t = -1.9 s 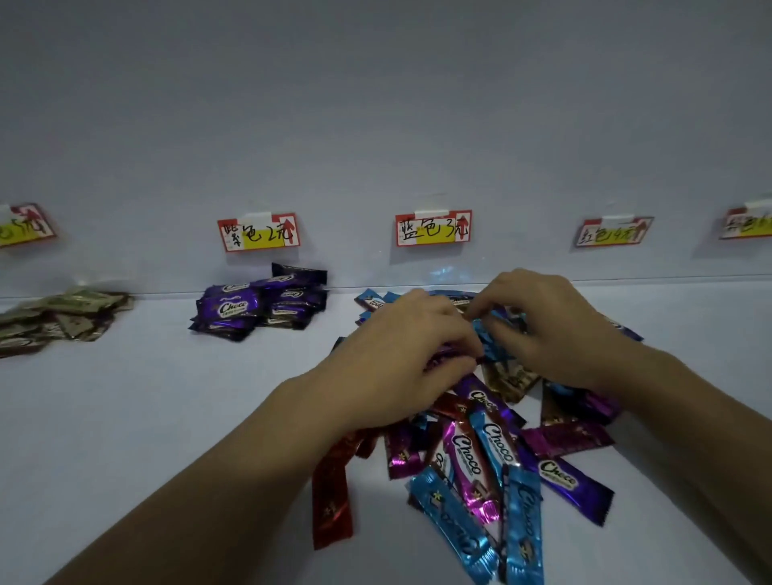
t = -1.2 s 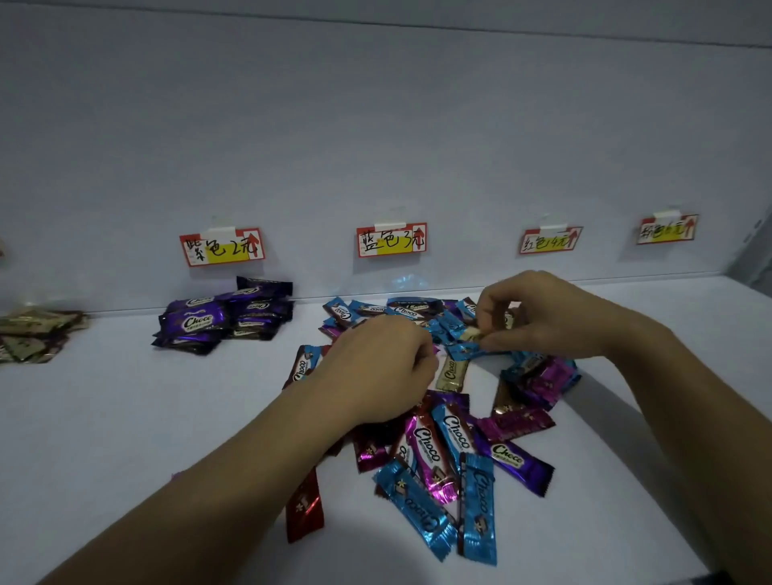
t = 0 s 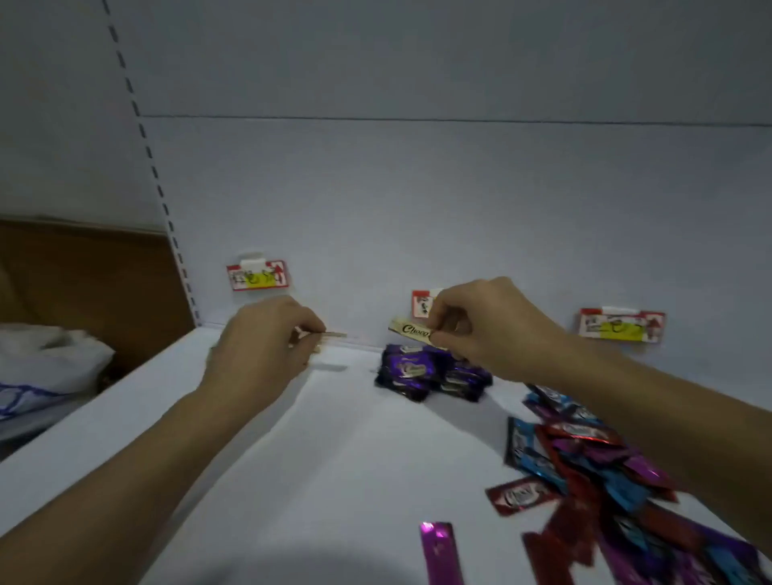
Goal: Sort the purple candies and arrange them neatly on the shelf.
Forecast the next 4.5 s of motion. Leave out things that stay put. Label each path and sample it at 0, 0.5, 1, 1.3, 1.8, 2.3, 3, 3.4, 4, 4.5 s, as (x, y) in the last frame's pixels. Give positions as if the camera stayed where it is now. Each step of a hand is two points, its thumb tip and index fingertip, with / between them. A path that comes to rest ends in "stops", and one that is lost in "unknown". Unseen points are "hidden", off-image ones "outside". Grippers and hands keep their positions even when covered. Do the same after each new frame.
gold candy bar: (326, 334) (232, 356) (217, 361) (217, 361) hidden hidden hidden hidden hidden hidden
gold candy bar: (413, 330) (262, 332) hidden hidden hidden hidden hidden hidden hidden hidden
gold candy bar: hidden hidden hidden hidden hidden hidden (765, 464) (624, 399) (240, 319) (236, 336)
gold candy bar: hidden hidden hidden hidden (766, 440) outside outside (745, 433) (341, 329) (266, 354)
left hand: (316, 333)/(322, 330) (211, 350)/(227, 343) (349, 374)/(355, 349) (568, 399)/(563, 359) (740, 472)/outside (766, 479)/(748, 465) (730, 433)/(744, 430) (609, 400)/(619, 385) (230, 325)/(237, 315) (216, 333)/(228, 326)
right hand: (432, 337)/(431, 331) (294, 329)/(289, 332) (433, 330)/(431, 323) (703, 387)/(687, 378) outside/(751, 419) outside/(751, 424) outside (745, 432)/(732, 409) (355, 328)/(356, 327) (271, 350)/(280, 346)

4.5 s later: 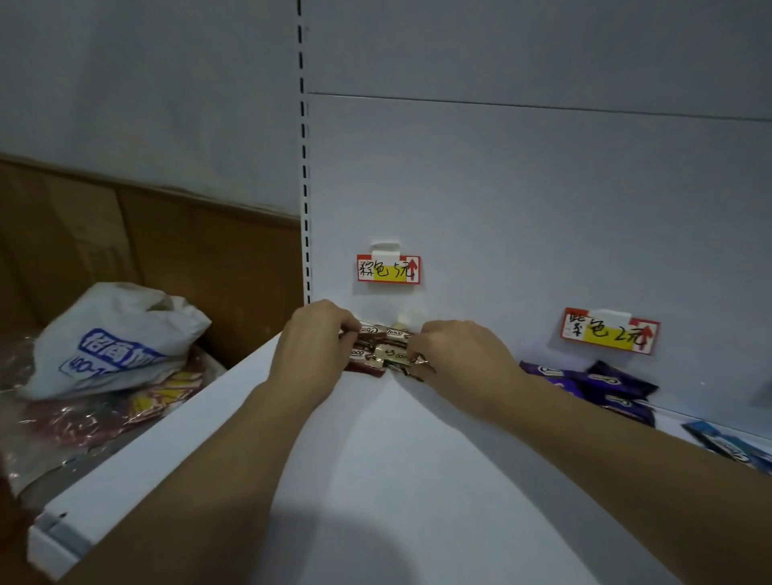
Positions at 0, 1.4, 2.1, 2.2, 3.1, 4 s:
purple Choco candy: hidden outside outside outside outside (564, 396)
purple Choco candy: hidden hidden outside outside outside (619, 399)
left hand: (348, 327)/(358, 321) outside outside outside outside (559, 370)/(561, 375)
right hand: (409, 356)/(413, 352) outside outside outside outside (643, 402)/(631, 388)

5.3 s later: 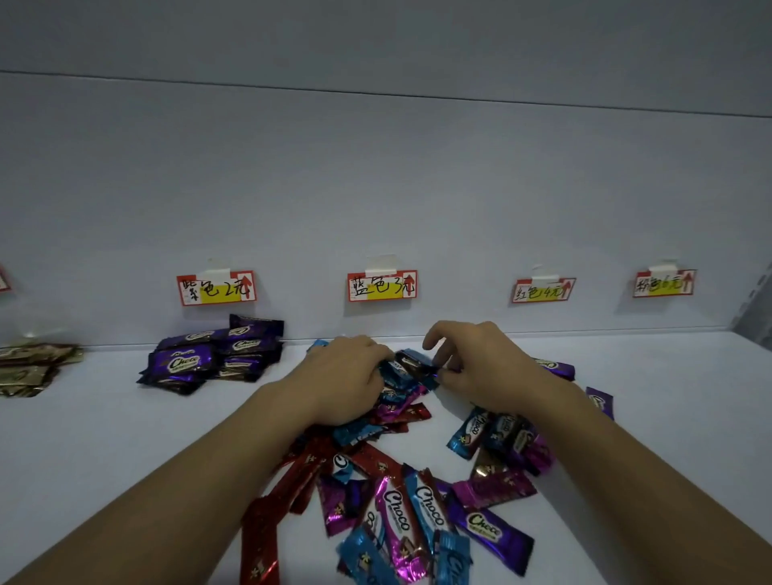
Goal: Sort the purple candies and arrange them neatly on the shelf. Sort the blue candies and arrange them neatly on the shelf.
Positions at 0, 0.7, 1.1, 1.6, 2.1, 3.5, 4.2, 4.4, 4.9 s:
purple Choco candy: hidden hidden (422, 368) (285, 350) (171, 373) (170, 391) stops
purple Choco candy: hidden (456, 379) (461, 351) (398, 363) (234, 332) (231, 340) stops
blue Choco candy: hidden hidden hidden hidden hidden hidden (397, 422) (401, 423) (408, 380)
left hand: (378, 370)/(395, 352) (411, 366)/(425, 353) (409, 368)/(411, 365) (279, 364)/(280, 345) (167, 388)/(174, 377) (367, 398)/(380, 371) (355, 401)/(374, 421) (376, 424)/(378, 386) (363, 392)/(368, 394)
right hand: (439, 369)/(423, 345) (465, 366)/(442, 343) (478, 340)/(449, 326) (416, 374)/(403, 349) (256, 334)/(251, 333) (432, 377)/(410, 377) (420, 404)/(410, 407) (410, 422)/(393, 414) (423, 379)/(423, 369)

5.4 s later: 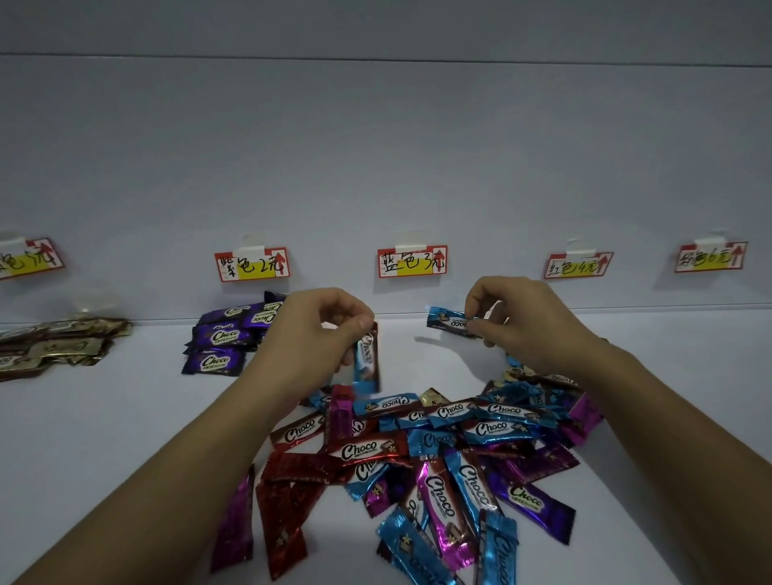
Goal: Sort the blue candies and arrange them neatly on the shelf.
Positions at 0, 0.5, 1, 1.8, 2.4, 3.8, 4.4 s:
blue Choco candy: (367, 358) (393, 317) (408, 322) (395, 324) stops
blue Choco candy: hidden (318, 386) hidden hidden (336, 354) (403, 318) (393, 320)
blue Choco candy: (386, 404) (386, 404) (386, 404) (386, 404) (390, 399) (429, 316) (444, 317)
blue Choco candy: hidden hidden hidden hidden hidden (416, 422) (404, 408)
left hand: (363, 316)/(370, 317) (374, 304)/(376, 303) (398, 333)/(403, 332) (352, 365)/(333, 352) (340, 370)/(329, 361) (406, 318)/(401, 312) (393, 408)/(393, 381)
right hand: (468, 324)/(467, 317) (463, 307)/(455, 304) (457, 324)/(454, 317) (433, 355)/(418, 351) (399, 392)/(399, 386) (445, 327)/(434, 331) (454, 421)/(434, 403)

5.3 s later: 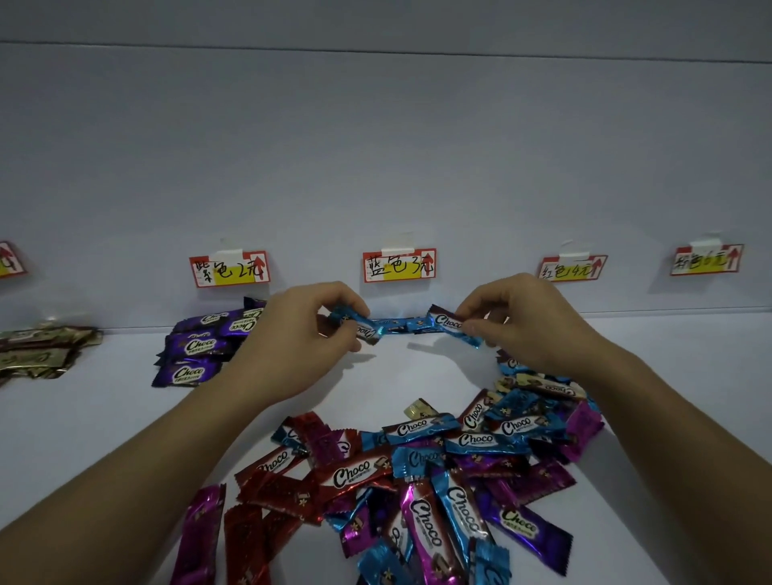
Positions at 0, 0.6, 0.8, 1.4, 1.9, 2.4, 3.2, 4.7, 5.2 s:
blue Choco candy: (356, 324) (393, 322) (393, 321) (380, 324) (380, 324) (380, 324) hidden hidden hidden
blue Choco candy: (452, 324) (426, 323) (426, 319) (431, 322) (431, 322) (431, 322) hidden hidden hidden
blue Choco candy: (421, 427) (421, 427) (421, 427) (411, 425) (432, 404) (444, 376) (426, 320) (434, 320) hidden
blue Choco candy: hidden hidden hidden hidden (405, 440) (400, 409) (392, 323) stops
blue Choco candy: (417, 462) (417, 462) (417, 462) (417, 462) (417, 462) (417, 462) (417, 462) (394, 364) (388, 337)
blue Choco candy: hidden hidden hidden hidden hidden (491, 445) (491, 445) (463, 346) (433, 336)
left hand: (353, 320)/(368, 314) (382, 319)/(379, 319) (385, 323)/(381, 320) (383, 428)/(384, 411) (391, 439)/(398, 425) (382, 403)/(379, 399) (380, 316)/(372, 320) (373, 359)/(377, 358) (373, 340)/(378, 340)
right hand: (462, 322)/(454, 317) (458, 316)/(445, 325) (447, 310)/(441, 316) (424, 430)/(415, 415) (444, 407)/(443, 391) (454, 378)/(450, 364) (446, 307)/(436, 313) (469, 338)/(469, 347) (448, 336)/(438, 335)

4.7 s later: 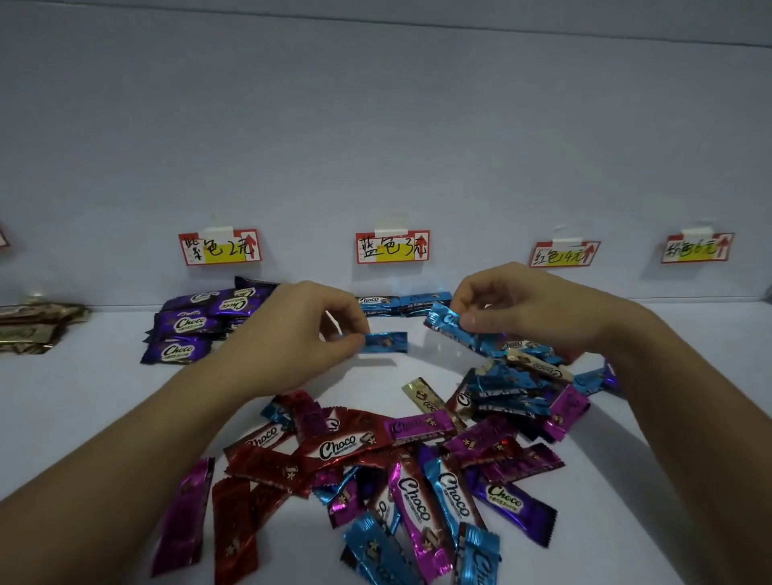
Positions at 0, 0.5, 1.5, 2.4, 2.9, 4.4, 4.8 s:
blue Choco candy: (384, 343) (379, 319) (366, 324) hidden hidden hidden hidden
blue Choco candy: (452, 326) (424, 318) (439, 319) (439, 319) hidden hidden hidden
blue Choco candy: hidden hidden hidden (416, 404) (373, 319) hidden hidden
blue Choco candy: hidden hidden (515, 380) (492, 345) (429, 318) (422, 323) (422, 323)
blue Choco candy: hidden hidden hidden (431, 395) (431, 395) (394, 360) (392, 346)
blue Choco candy: (452, 495) (452, 495) (452, 495) (452, 495) (452, 495) hidden (435, 431)
left hand: (362, 338)/(367, 337) (364, 321)/(368, 322) (469, 388)/(471, 379) (414, 384)/(441, 336) (353, 313)/(370, 299) (387, 362)/(399, 354) (373, 338)/(388, 338)
right hand: (459, 319)/(459, 327) (439, 319)/(429, 318) (510, 386)/(509, 373) (504, 345)/(499, 339) (451, 315)/(450, 309) unknown

